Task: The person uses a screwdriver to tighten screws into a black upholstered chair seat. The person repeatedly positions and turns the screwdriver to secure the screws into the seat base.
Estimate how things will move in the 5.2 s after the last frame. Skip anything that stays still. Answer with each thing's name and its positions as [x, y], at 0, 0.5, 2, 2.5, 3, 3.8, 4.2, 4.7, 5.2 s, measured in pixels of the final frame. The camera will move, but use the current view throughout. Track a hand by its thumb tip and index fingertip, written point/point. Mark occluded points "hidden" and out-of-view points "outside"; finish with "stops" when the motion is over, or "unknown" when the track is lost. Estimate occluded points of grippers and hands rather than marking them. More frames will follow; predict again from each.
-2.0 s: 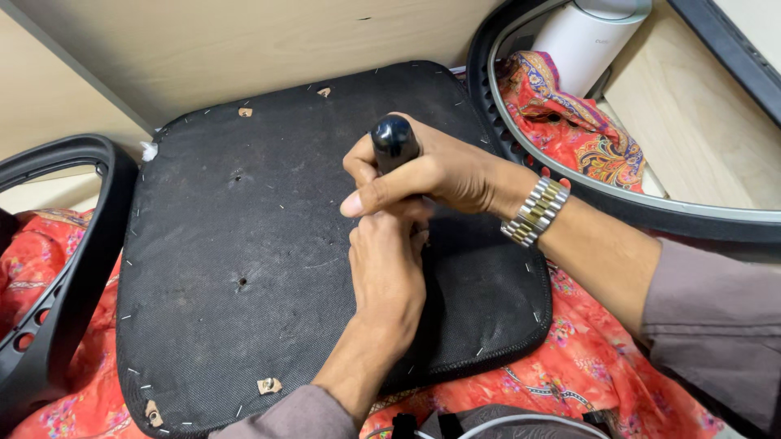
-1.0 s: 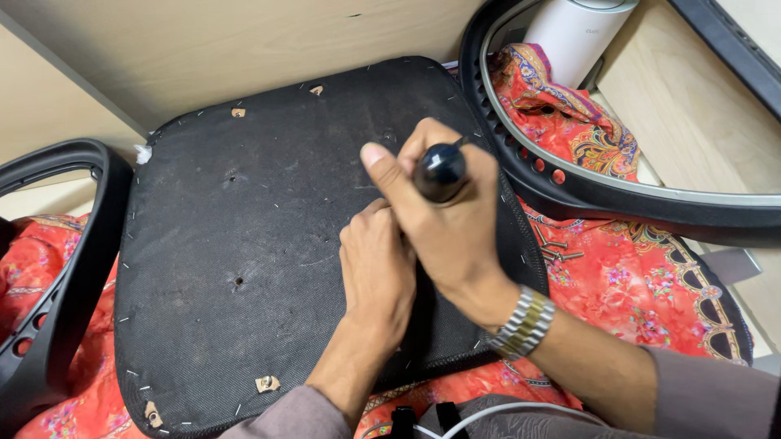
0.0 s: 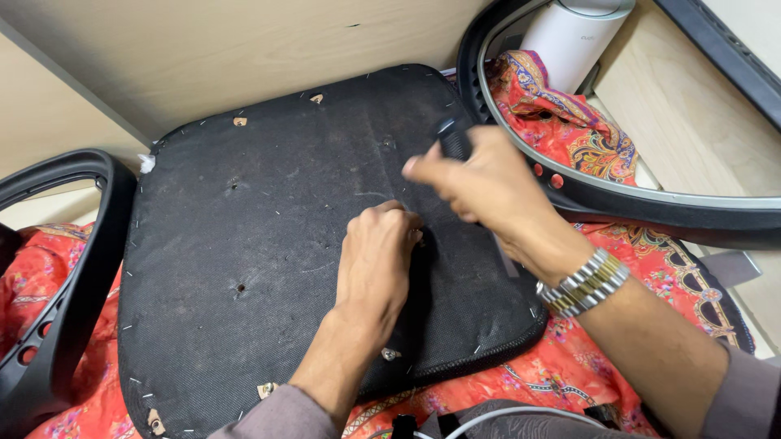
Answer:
black-handled screwdriver: [470, 177] [433, 225] [471, 226] [466, 228] [433, 226] stops
left hand: [411, 232]/[417, 227] [404, 241]/[396, 222] [412, 231]/[408, 223] [414, 235]/[414, 225] [356, 263]/[355, 248] [405, 255]/[396, 239] [417, 248]/[404, 226] stops
right hand: [413, 169]/[438, 175] [405, 243]/[412, 227] [443, 237]/[450, 220] [439, 240]/[440, 223] [410, 233]/[421, 223] [406, 235]/[427, 225] [406, 232]/[421, 226] [408, 228]/[425, 227] [414, 234]/[420, 223]

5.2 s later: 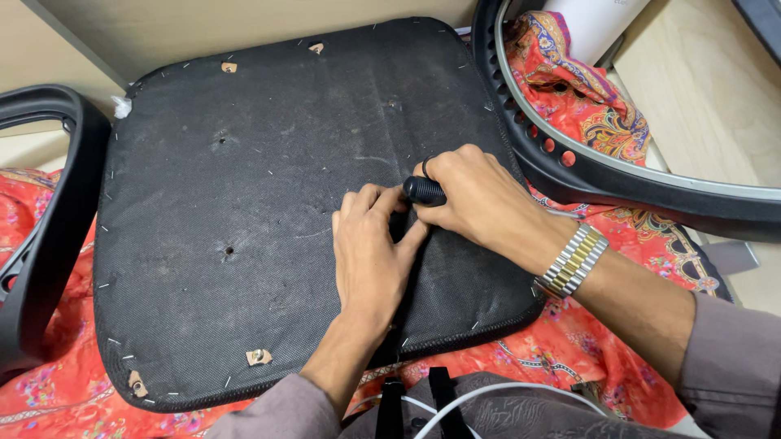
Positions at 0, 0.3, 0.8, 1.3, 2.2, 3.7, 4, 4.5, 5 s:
black-handled screwdriver: [438, 195] [434, 196] [442, 189] [505, 129] [461, 108] [461, 123] [463, 132] [465, 131] [459, 119]
left hand: [423, 222]/[406, 196] [423, 227]/[409, 182] [427, 219]/[408, 195] [424, 203]/[418, 197] [424, 206]/[416, 184] [435, 203]/[423, 185] stops
right hand: [420, 204]/[426, 194] [421, 209]/[423, 193] [408, 202]/[422, 164] [453, 80]/[462, 95] [449, 124]/[454, 117] [455, 149]/[443, 122] [459, 160]/[445, 135] [463, 159]/[449, 134] [453, 152]/[444, 128]

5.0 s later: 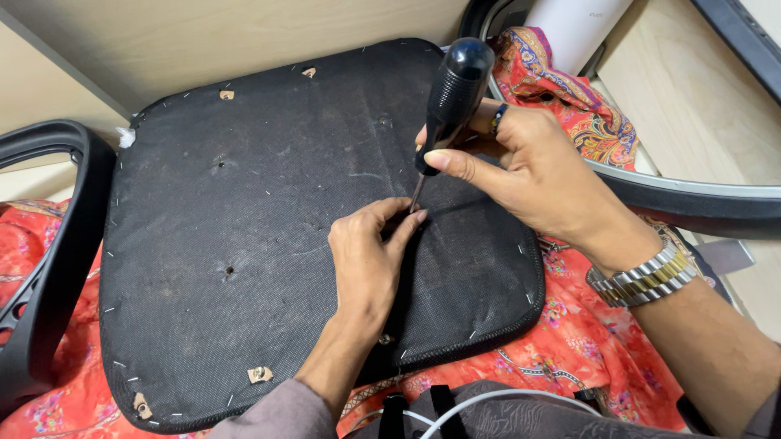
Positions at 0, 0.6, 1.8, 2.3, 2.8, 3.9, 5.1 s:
black-handled screwdriver: [439, 134] [428, 132] [435, 136] [418, 129] [414, 135] [432, 147] [432, 167]
right hand: [435, 165]/[426, 143] [423, 160]/[423, 139] [422, 165]/[439, 140] [420, 160]/[406, 138] [400, 172]/[401, 136] [424, 178]/[412, 140] [378, 171]/[405, 184]

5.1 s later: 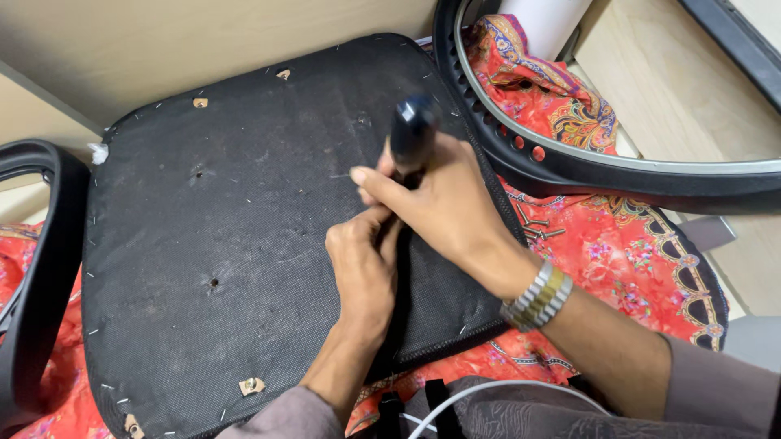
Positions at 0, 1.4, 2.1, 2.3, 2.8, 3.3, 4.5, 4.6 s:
black-handled screwdriver: [408, 165] [385, 132] [371, 125] [359, 122] [394, 111] [333, 138] [355, 146] [358, 135]
left hand: [400, 213]/[398, 211] [404, 202]/[401, 188] [400, 202]/[398, 193] [400, 205]/[393, 197] [397, 213]/[390, 200] [393, 216]/[384, 214] [400, 212]/[391, 203] [400, 213]/[389, 204]
right hand: [352, 172]/[381, 184] [337, 40]/[384, 117] [305, 66]/[366, 111] [293, 40]/[346, 101] outside/[379, 69] [294, 64]/[313, 123] [290, 101]/[332, 147] [281, 85]/[342, 129]

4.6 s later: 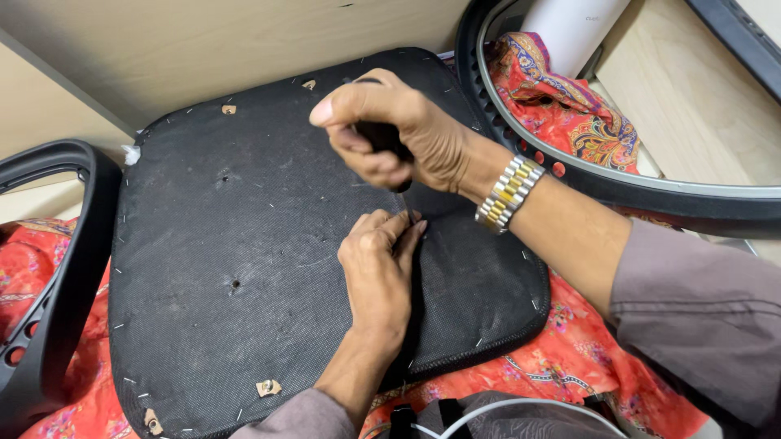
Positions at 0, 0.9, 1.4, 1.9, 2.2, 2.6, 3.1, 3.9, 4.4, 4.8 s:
black-handled screwdriver: [389, 151] [412, 139] [390, 145] [408, 138] [389, 139] [387, 131] [396, 145] [386, 138] [361, 150] [391, 133]
right hand: [320, 104]/[374, 146] [371, 67]/[400, 139] [329, 140]/[381, 153] [369, 86]/[401, 133] [333, 157]/[381, 148] [328, 105]/[364, 136] [352, 104]/[381, 144] [329, 141]/[388, 137] [308, 168]/[361, 150] [336, 133]/[390, 134]

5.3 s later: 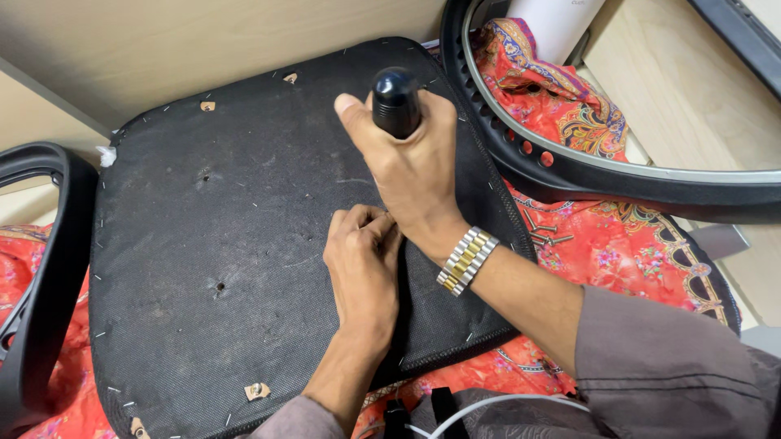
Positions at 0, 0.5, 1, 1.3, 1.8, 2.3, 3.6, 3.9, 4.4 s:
black-handled screwdriver: [397, 132] [375, 173] [518, 156] [448, 216] [427, 226] [439, 222] stops
silver screw: hidden hidden [405, 233] hidden hidden hidden [369, 234] stops
silver screw: hidden hidden hidden hidden hidden hidden [363, 238] [324, 248] [264, 237]
left hand: [400, 229]/[397, 221] [395, 236]/[391, 227] [414, 223]/[399, 217] [408, 226]/[401, 217] [408, 227]/[400, 209] [403, 223]/[399, 221] [300, 247]/[294, 227] [255, 266]/[242, 240] [260, 275]/[239, 246]
right hand: [339, 103]/[368, 143] [349, 101]/[379, 148] [458, 80]/[483, 113] [410, 207]/[427, 189] [417, 210]/[426, 177] [465, 197]/[465, 173] [367, 243]/[364, 231] [332, 247]/[332, 226] [270, 227]/[267, 220]

